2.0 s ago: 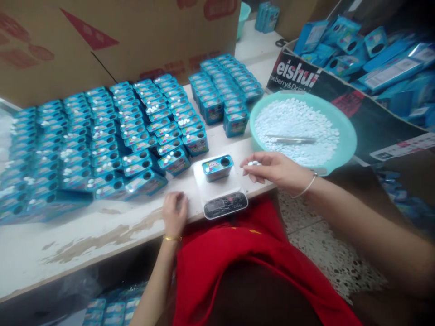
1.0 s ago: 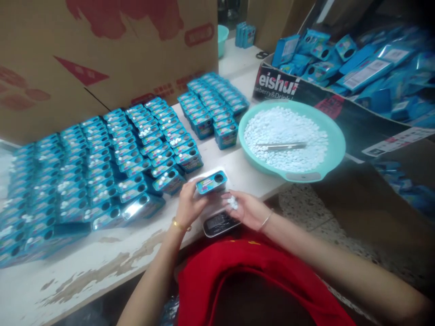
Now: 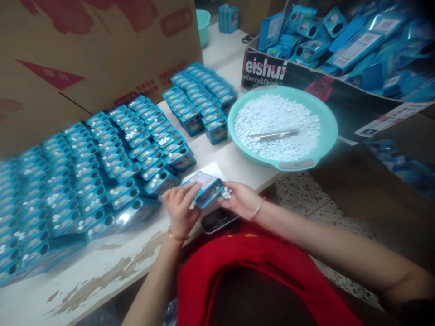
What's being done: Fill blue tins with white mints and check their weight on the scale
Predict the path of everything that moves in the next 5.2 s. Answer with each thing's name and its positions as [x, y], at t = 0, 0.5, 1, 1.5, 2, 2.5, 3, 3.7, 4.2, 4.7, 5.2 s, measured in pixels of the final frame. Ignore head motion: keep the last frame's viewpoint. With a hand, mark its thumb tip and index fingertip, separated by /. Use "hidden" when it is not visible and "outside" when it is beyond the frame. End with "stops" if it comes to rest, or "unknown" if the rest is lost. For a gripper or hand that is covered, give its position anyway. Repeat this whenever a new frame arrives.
blue mint tin: [205, 189] [203, 181] [204, 181] [204, 181] [204, 181] [204, 181] [204, 181] [183, 114] [193, 128] stops
blue mint tin: [182, 159] [182, 159] [182, 159] [182, 159] [182, 159] [182, 159] [182, 159] [182, 159] [182, 159] [185, 153] [208, 179]
handful of white mints: [226, 193] [247, 194] [248, 195] [249, 196] [249, 198] [260, 190] [260, 191] [249, 188] [249, 187] [250, 190] [260, 198]
left hand: [197, 198]/[201, 185] [205, 192]/[189, 176] [267, 229]/[262, 225] [261, 222]/[259, 224] [208, 177]/[210, 173] [176, 180]/[177, 177] [190, 177]/[190, 173] [186, 121]/[179, 112] [188, 128]/[184, 120] [186, 158]/[184, 163] [217, 187]/[213, 171]
right hand: [220, 183]/[219, 185] [244, 187]/[239, 187] [251, 212]/[244, 213] [250, 210]/[245, 212] [247, 191]/[242, 190] [256, 184]/[253, 182] [254, 183]/[251, 182] [243, 177]/[240, 179] [243, 178]/[238, 180] [244, 181]/[242, 180] [255, 192]/[250, 189]

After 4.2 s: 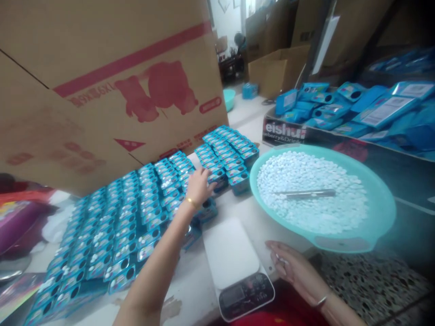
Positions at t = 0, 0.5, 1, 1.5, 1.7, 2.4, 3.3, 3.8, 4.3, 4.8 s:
blue mint tin: [207, 210] [210, 209] [231, 244] [227, 250] [227, 250] [227, 250] [227, 250] [227, 250] [235, 246] [221, 187]
handful of white mints: [281, 261] [283, 266] [297, 284] [302, 288] [297, 288] hidden [295, 264] [293, 264] [267, 284] [287, 277]
left hand: [214, 184]/[212, 176] [210, 219]/[208, 223] [240, 263]/[236, 240] [187, 268]/[182, 256] [196, 268]/[189, 255] [207, 267]/[205, 256] [199, 270]/[197, 259] [217, 273]/[216, 257] [257, 291]/[250, 259] [222, 193]/[219, 187]
right hand: [272, 247]/[267, 246] [274, 251]/[271, 249] [290, 272]/[283, 267] [297, 275]/[287, 271] [294, 275]/[284, 272] [230, 242]/[224, 239] [287, 256]/[285, 250] [288, 256]/[284, 250] [263, 264]/[255, 272] [276, 260]/[275, 262]

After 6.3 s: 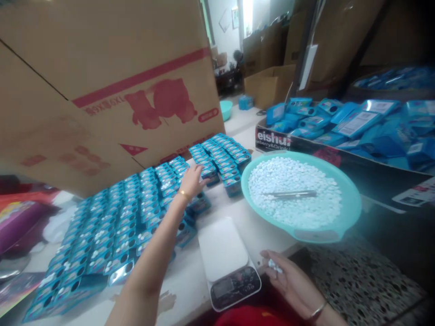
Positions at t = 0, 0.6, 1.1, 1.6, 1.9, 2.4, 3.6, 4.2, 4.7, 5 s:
blue mint tin: [198, 204] [215, 227] [211, 249] [211, 249] [211, 249] [224, 226] [212, 236] [217, 223] [214, 181] [214, 181]
handful of white mints: [275, 266] [271, 270] [280, 285] [270, 274] [266, 264] [245, 237] [234, 244] [249, 241] [265, 268] [267, 270]
left hand: [208, 180]/[205, 169] [217, 229]/[212, 230] [212, 277]/[202, 277] [229, 303]/[218, 307] [230, 284]/[216, 290] [220, 231]/[221, 218] [209, 245]/[216, 239] [219, 232]/[210, 218] [253, 277]/[259, 264] [280, 289]/[280, 288]
right hand: [266, 251]/[263, 253] [267, 261]/[264, 259] [276, 273]/[269, 270] [268, 263]/[260, 260] [262, 254]/[255, 251] [241, 226]/[238, 226] [230, 232]/[226, 227] [247, 233]/[245, 230] [259, 253]/[253, 247] [269, 270]/[268, 267]

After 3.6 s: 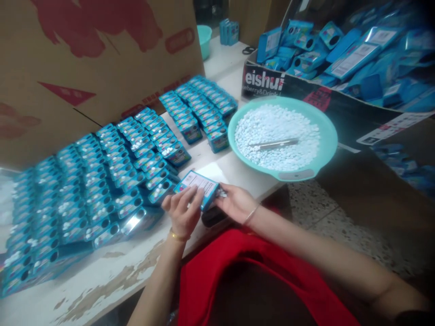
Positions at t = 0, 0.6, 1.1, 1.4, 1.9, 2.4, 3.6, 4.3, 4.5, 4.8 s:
blue mint tin: [198, 189] [202, 178] [194, 136] stops
blue mint tin: [177, 156] [177, 156] [177, 156] [177, 156] [177, 156] [177, 156] hidden [204, 175] [209, 177] [203, 179]
handful of white mints: [222, 193] [236, 188] [249, 207] [251, 208] [253, 210] [246, 207] [258, 190] [259, 191] [261, 196] [265, 198]
left hand: [196, 198]/[204, 191] [205, 186]/[194, 174] [240, 215]/[245, 205] [262, 220]/[261, 219] [246, 213]/[253, 205] [239, 205]/[240, 205] [188, 137]/[182, 129] [205, 174]/[201, 175] [212, 180]/[209, 171] [175, 175]/[173, 173]
right hand: [217, 184]/[212, 179] [233, 182]/[232, 179] [244, 197]/[239, 193] [253, 208]/[252, 206] [248, 203]/[245, 199] [242, 200]/[236, 194] [255, 183]/[251, 183] [253, 185]/[251, 184] [256, 188]/[254, 187] [261, 192]/[258, 190]

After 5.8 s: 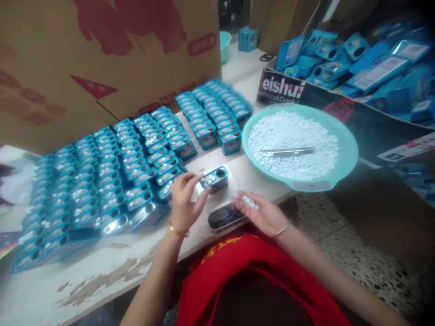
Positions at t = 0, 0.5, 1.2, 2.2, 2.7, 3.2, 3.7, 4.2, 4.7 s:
blue mint tin: [214, 180] [214, 180] [214, 180] [217, 177] [207, 140] [211, 145] stops
blue mint tin: [184, 149] [184, 149] [184, 149] [184, 149] [185, 148] [187, 148] [202, 157] [213, 179] [213, 179]
handful of white mints: [250, 202] [224, 200] [271, 200] stops
left hand: [208, 189]/[204, 178] [208, 186]/[208, 185] [184, 178]/[184, 174] [219, 173]/[219, 166] [210, 144]/[206, 137] [190, 140]/[186, 140] [202, 158]/[198, 162] [214, 150]/[215, 143] [213, 139]/[209, 129]
right hand: [245, 195]/[241, 193] [218, 190]/[213, 192] [267, 193]/[264, 189] [264, 194]/[262, 191] stops

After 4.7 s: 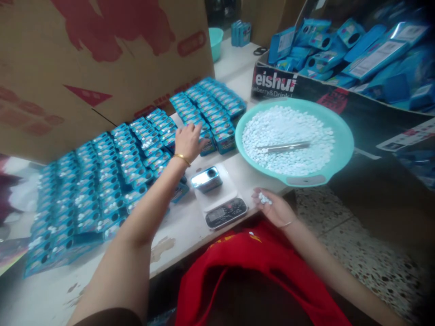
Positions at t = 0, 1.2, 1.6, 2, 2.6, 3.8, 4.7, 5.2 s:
blue mint tin: [206, 180] [206, 180] [206, 180] [206, 180] [206, 180] [206, 169] [204, 149] [204, 149]
blue mint tin: [173, 140] [173, 140] [173, 140] [173, 140] [173, 140] [173, 140] [176, 144] [202, 180]
handful of white mints: [264, 198] [210, 168] [220, 166] hidden hidden hidden hidden hidden
left hand: [206, 139]/[202, 129] [204, 178]/[205, 175] [189, 180]/[190, 175] [186, 191]/[187, 184] [205, 186]/[204, 177] [208, 174]/[204, 162] [176, 140]/[178, 141] [203, 180]/[197, 182]
right hand: [260, 191]/[257, 190] [209, 173]/[204, 170] [213, 160]/[211, 163] [240, 180]/[237, 175] [206, 161]/[207, 163] [219, 155]/[216, 153] [234, 185]/[230, 184] [231, 185]/[230, 184]

